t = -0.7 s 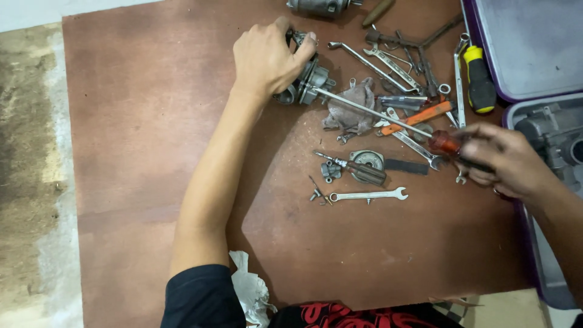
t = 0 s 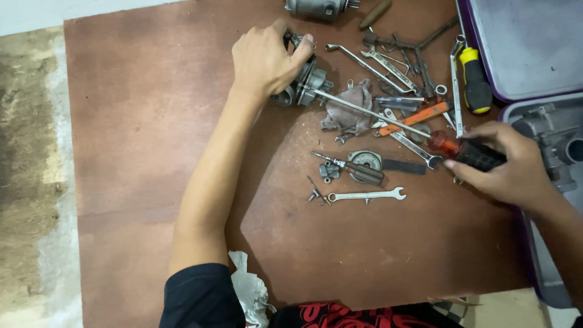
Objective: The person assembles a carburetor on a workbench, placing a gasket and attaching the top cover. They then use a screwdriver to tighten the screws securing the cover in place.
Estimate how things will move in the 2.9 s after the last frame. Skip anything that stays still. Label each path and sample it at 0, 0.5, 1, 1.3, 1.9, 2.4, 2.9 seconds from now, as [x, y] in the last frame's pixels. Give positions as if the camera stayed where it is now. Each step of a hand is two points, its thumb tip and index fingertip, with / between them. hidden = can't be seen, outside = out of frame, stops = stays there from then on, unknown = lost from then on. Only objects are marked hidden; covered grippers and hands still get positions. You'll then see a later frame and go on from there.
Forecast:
right hand: [455, 168]/[472, 134] [454, 170]/[468, 136] [446, 175]/[455, 146] [460, 156]/[443, 153] [460, 165]/[451, 141] [460, 152]/[448, 138] [459, 165]/[454, 146]

